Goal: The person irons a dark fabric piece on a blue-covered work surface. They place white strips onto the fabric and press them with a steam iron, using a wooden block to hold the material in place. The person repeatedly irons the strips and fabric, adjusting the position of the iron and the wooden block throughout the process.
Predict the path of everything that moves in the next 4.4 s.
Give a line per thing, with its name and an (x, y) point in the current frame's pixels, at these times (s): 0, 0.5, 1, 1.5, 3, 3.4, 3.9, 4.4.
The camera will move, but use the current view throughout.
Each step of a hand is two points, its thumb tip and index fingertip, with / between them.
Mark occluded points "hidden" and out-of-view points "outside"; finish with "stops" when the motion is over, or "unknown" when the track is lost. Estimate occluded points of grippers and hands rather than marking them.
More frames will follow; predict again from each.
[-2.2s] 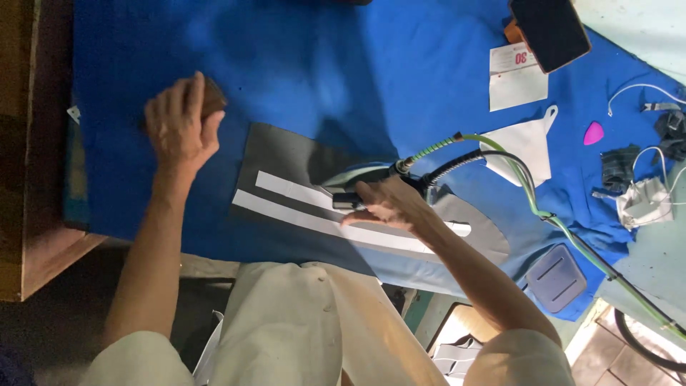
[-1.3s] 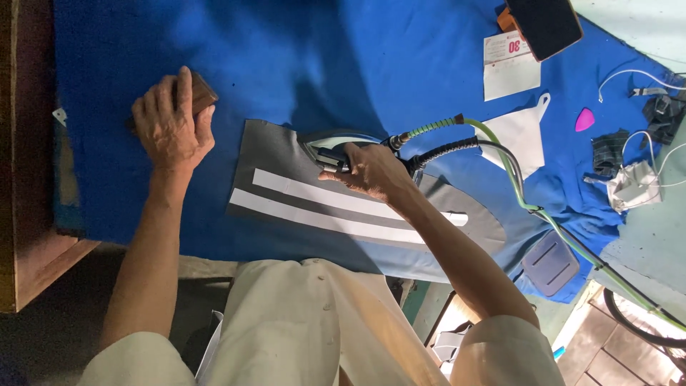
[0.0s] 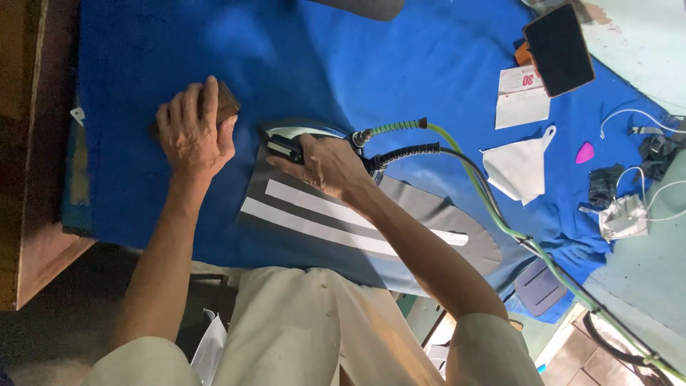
steam iron: (313, 145) (310, 167) (304, 148) (373, 215) (421, 198) (426, 197) (410, 198) (419, 187)
wooden block: (200, 112) (197, 119) (214, 104) (291, 167) (327, 155) (327, 156) (322, 155) (330, 162)
left hand: (237, 120)/(211, 74) (235, 120)/(210, 80) (249, 111)/(223, 67) (306, 187)/(331, 165) (343, 169)/(360, 144) (344, 169)/(361, 145) (343, 167)/(360, 141) (350, 177)/(368, 152)
right hand: (275, 166)/(308, 159) (271, 186)/(302, 170) (257, 169)/(291, 155) (340, 235)/(361, 222) (390, 212)/(411, 207) (394, 212)/(415, 206) (379, 226)/(398, 208) (387, 205)/(407, 195)

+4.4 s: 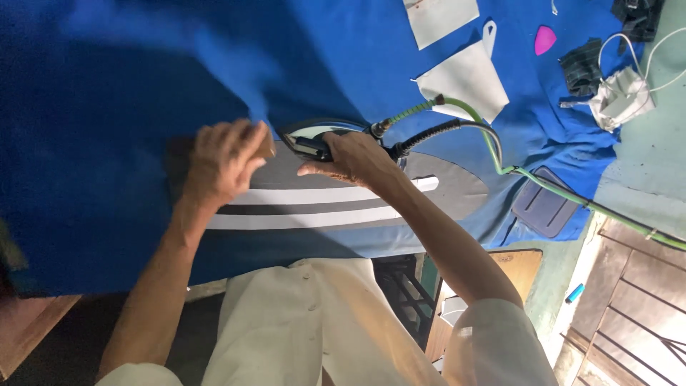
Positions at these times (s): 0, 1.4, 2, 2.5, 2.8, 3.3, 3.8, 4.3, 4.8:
steam iron: (334, 143) (370, 196) (374, 190) stops
wooden block: (230, 148) (261, 156) (299, 174) (311, 175) (312, 176) (315, 177) (315, 177) (314, 179) (312, 182)
left hand: (264, 157)/(267, 124) (289, 162)/(285, 129) (326, 180)/(323, 152) (334, 179)/(334, 155) stops
right hand: (300, 173)/(330, 155) (354, 226)/(364, 207) (364, 216)/(367, 204) (360, 215)/(366, 203) (358, 215)/(366, 203) (357, 213)/(367, 202) (358, 214)/(364, 202) (374, 230)/(372, 189) (378, 219)/(366, 184)

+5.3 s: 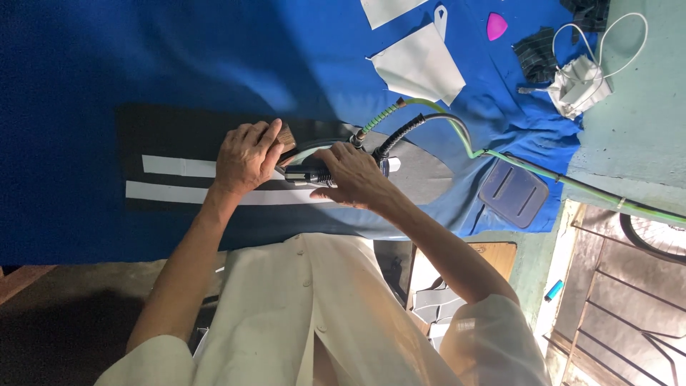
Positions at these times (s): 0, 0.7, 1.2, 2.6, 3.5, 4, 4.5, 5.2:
steam iron: (330, 164) (327, 165) (327, 158) (328, 160) (327, 157) (327, 156) (363, 161) (387, 209)
wooden block: (259, 146) (223, 119) (221, 116) (240, 109) (245, 109) (245, 109) (271, 128) (288, 152)
left hand: (282, 145)/(278, 122) (253, 125)/(232, 92) (251, 121)/(228, 88) (264, 117)/(245, 85) (269, 116)/(250, 85) (269, 117)/(250, 85) (287, 145)/(287, 111) (294, 173)/(317, 151)
right hand: (314, 197)/(316, 151) (322, 191)/(326, 178) (322, 183)/(327, 172) (316, 182)/(321, 171) (318, 177)/(322, 168) (315, 175)/(322, 167) (348, 166)/(365, 167) (376, 207)/(384, 220)

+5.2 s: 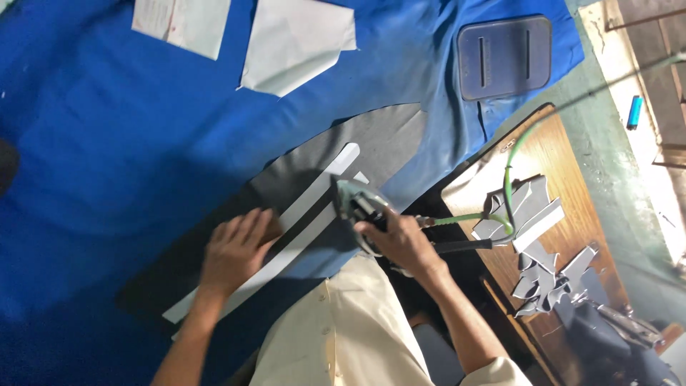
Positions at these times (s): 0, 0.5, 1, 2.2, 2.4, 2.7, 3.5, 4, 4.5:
steam iron: (367, 214) (357, 208) (353, 205) (363, 202) (361, 199) (357, 194) (352, 193) (350, 187) (339, 177)
wooden block: (247, 236) (210, 218) (210, 218) (210, 218) (210, 218) (210, 218) (210, 218) (210, 218) (198, 238)
left hand: (271, 240)/(270, 212) (325, 144)/(327, 144) (339, 147)/(335, 154) (334, 148)/(328, 154) (335, 145)/(326, 149) (333, 140)/(324, 144) (331, 134)/(317, 140) (257, 219)/(237, 185) (229, 234)/(193, 217)
right hand: (351, 228)/(375, 221) (333, 219)/(357, 226) (330, 212)/(349, 225) (340, 211)/(357, 224) (336, 208)/(354, 221) (335, 202)/(351, 218) (334, 199)/(349, 218) (333, 185)/(348, 206) (322, 210)/(342, 193)

